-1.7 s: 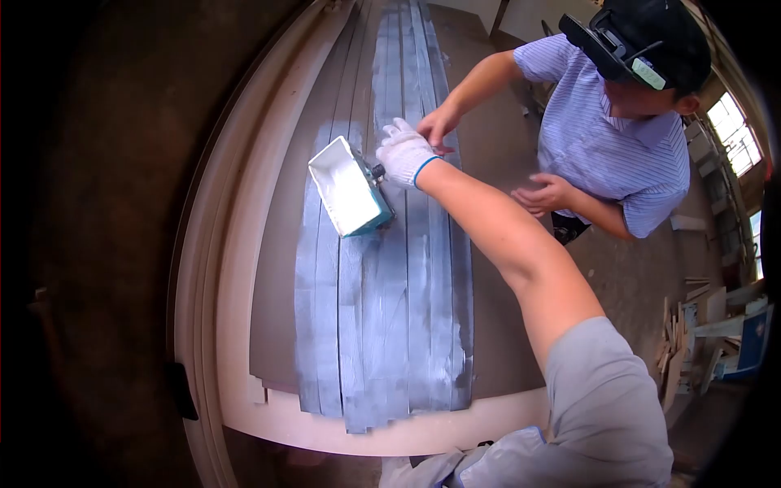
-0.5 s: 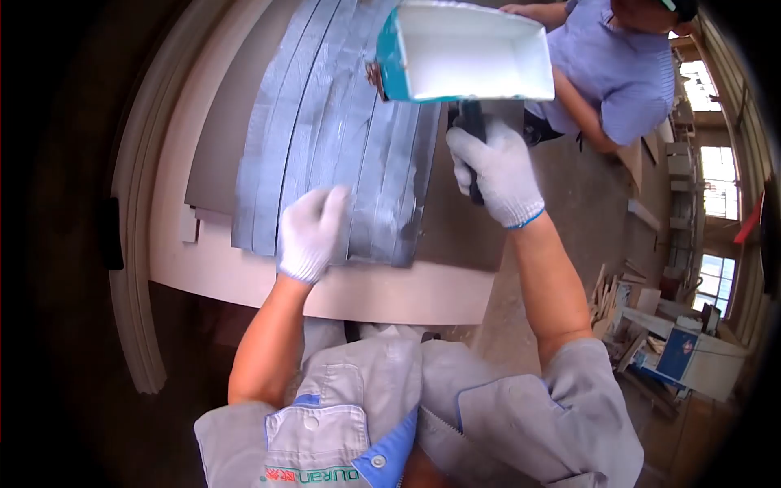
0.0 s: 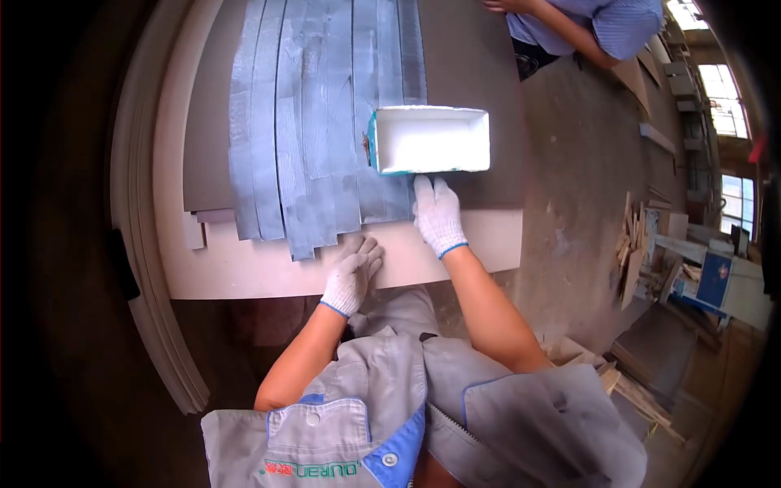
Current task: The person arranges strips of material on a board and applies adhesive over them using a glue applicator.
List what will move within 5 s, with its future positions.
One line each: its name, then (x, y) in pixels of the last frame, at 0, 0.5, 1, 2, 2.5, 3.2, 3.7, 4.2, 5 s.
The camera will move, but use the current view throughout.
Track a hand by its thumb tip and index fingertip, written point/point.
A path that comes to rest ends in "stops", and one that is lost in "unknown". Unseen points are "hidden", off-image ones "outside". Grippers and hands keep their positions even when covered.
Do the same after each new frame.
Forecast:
teal and white glue roller applicator: (430, 140) (436, 182) (419, 281) (251, 211) (242, 215) outside (430, 131) (364, 125) (353, 124)
left hand: (361, 254)/(366, 237) (311, 283)/(318, 266) (297, 277)/(305, 258) (205, 262)/(231, 234) (204, 259)/(235, 233) (230, 285)/(257, 273) (347, 268)/(362, 262) (321, 287)/(335, 279) (310, 293)/(323, 283)
right hand: (418, 180)/(423, 192) (423, 226)/(427, 230) (407, 306)/(409, 309) (256, 252)/(277, 241) (262, 263)/(278, 249) (408, 22)/(407, 39) (415, 176)/(427, 174) (366, 168)/(373, 176) (341, 161)/(354, 173)

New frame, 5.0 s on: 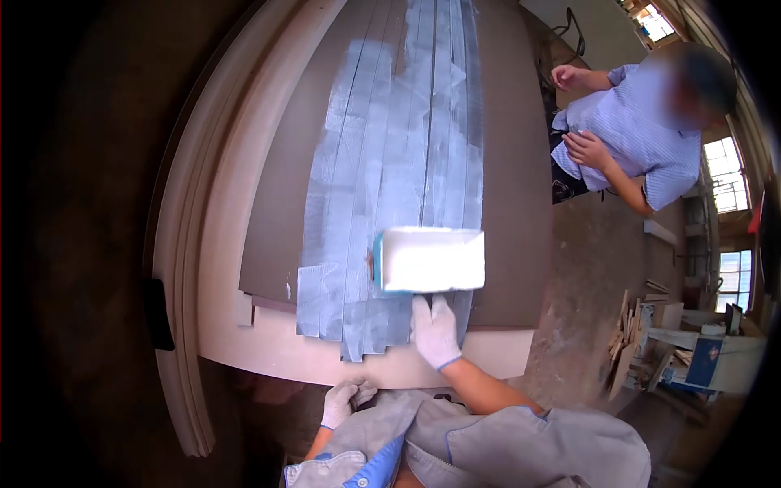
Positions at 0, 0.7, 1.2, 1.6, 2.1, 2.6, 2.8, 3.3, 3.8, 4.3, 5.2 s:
teal and white glue roller applicator: (428, 260) (468, 288) (597, 331) (633, 288) (646, 229) (640, 106) (604, 57) outside (486, 76) (481, 54) outside
left hand: (353, 388)/(363, 380) (375, 394)/(385, 386) (523, 382)/(524, 375) (572, 347)/(570, 340) (587, 277)/(577, 268) (574, 147)/(563, 137) (532, 95)/(523, 91) (496, 54)/(482, 53) (499, 48)/(481, 48) (505, 49)/(497, 48) (523, 67)/(521, 67)
right hand: (416, 294)/(420, 301) (467, 318)/(472, 312) (596, 352)/(599, 342) (634, 308)/(635, 300) (653, 242)/(651, 232) (647, 127)/(643, 119) (617, 78)/(612, 69) outside (496, 61)/(480, 57) (490, 42)/(472, 46) outside

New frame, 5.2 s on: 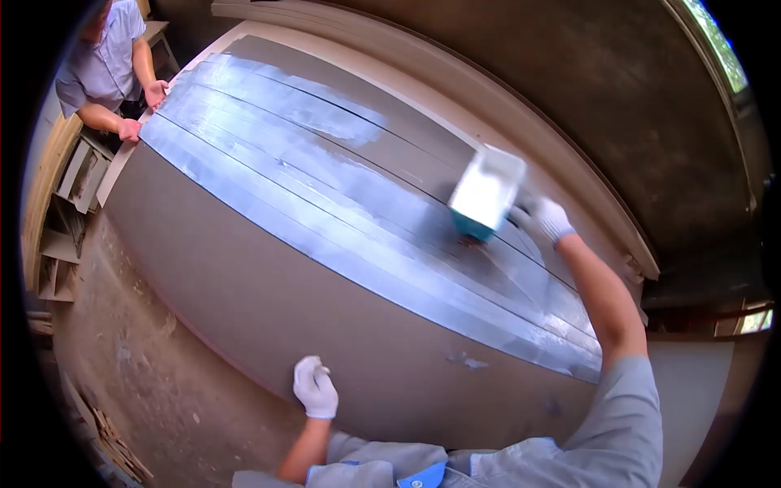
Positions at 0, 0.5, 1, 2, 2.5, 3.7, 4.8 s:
teal and white glue roller applicator: (487, 193) (317, 101) (552, 239) (436, 128) (261, 61) (211, 45) (568, 222)
left hand: (317, 369)/(319, 365) (314, 368)/(317, 360) (315, 371)/(319, 363) (320, 366)/(319, 358) (320, 370)/(318, 359) (187, 258)/(188, 252) (291, 334)/(278, 319)
right hand: (507, 211)/(512, 212) (338, 117)/(355, 122) (566, 252)/(572, 254) (446, 137)/(457, 139) (271, 67)/(286, 72) (219, 51)/(235, 52) (579, 247)/(582, 243)

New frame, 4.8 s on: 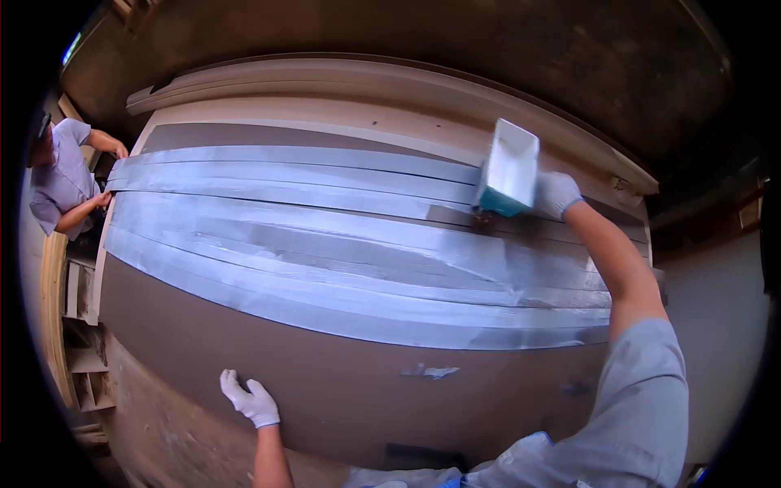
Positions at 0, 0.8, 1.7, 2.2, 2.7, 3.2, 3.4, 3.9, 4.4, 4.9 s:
teal and white glue roller applicator: (508, 171) (308, 175) (663, 356) (648, 372) (654, 388) (631, 429) (619, 447) (636, 425) (647, 391) (651, 387)
long grey laminate strip: (409, 160) (409, 160) (507, 185) (523, 195) (574, 203) hidden hidden hidden (554, 202) (541, 208)
long grey laminate strip: (405, 183) (405, 183) (405, 183) (521, 211) hidden hidden hidden hidden hidden (549, 224)
left hand: (248, 384)/(232, 373) (244, 382)/(229, 370) (581, 196)/(570, 186) (585, 206)/(578, 201) (639, 204)/(640, 188) unknown
right hand: (532, 194)/(536, 188) (368, 188)/(367, 184) (670, 370)/(668, 363) (656, 392)/(652, 382) (645, 405)/(645, 405) unknown

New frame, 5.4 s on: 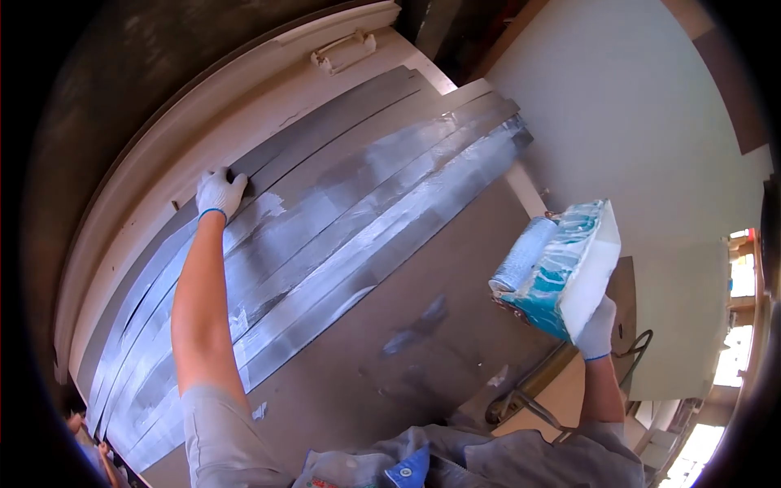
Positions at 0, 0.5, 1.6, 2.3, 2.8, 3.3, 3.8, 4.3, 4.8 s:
teal and white glue roller applicator: (559, 271) (552, 267) (554, 266) (549, 270) (549, 272) (546, 274) (547, 274) (548, 274) (521, 228)
long grey laminate strip: (207, 205) (150, 212) (150, 212) (150, 212) (199, 175) (208, 185) (219, 201) (230, 211) (239, 254)
long grey laminate strip: (232, 210) (232, 218) (141, 234) (139, 198) (139, 198) (139, 198) (238, 190) (262, 208) (250, 272)
long grey laminate strip: (244, 224) (244, 224) (185, 245) (197, 249) (243, 218) stops
left hand: (240, 177)/(226, 172) (256, 175)/(233, 153) (284, 158)/(282, 157) (298, 161)/(291, 164) (269, 136)/(241, 128) (271, 140)/(245, 136) (276, 144)/(258, 142) (285, 151)/(267, 140) (333, 193)/(305, 175)
right hand: (569, 300)/(573, 284) (563, 298)/(568, 283) (563, 297)/(565, 283) (560, 299)/(562, 287) (557, 303)/(563, 288) (555, 309)/(562, 292) (554, 307)/(561, 293) (556, 309)/(562, 294) (545, 249)/(544, 240)

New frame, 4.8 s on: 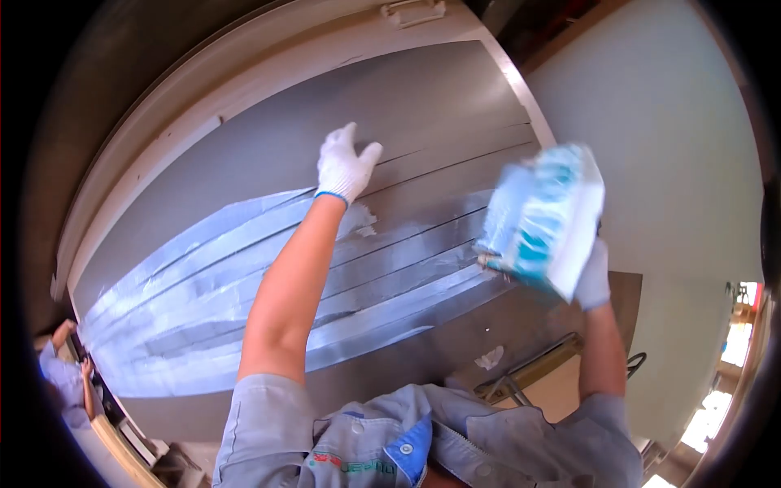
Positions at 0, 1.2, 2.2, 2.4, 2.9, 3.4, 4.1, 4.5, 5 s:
teal and white glue roller applicator: (543, 222) (454, 156) (284, 210) (316, 186) (518, 136) (422, 151) (545, 127) (557, 120) (459, 206)
left hand: (371, 152)/(349, 132) (274, 406)/(271, 398) (221, 210)/(222, 202) (250, 202)/(254, 199) (242, 209)/(251, 201) (251, 209)/(256, 200) (280, 197)/(287, 182) (280, 200)/(287, 183) (288, 191)/(293, 178)
right hand: (562, 248)/(564, 239) (478, 161)/(484, 159) (346, 191)/(353, 189) (380, 172)/(382, 173) (546, 135)/(546, 135) (478, 143)/(477, 142) (570, 126)/(571, 126) (576, 126)/(577, 126) (509, 188)/(511, 188)

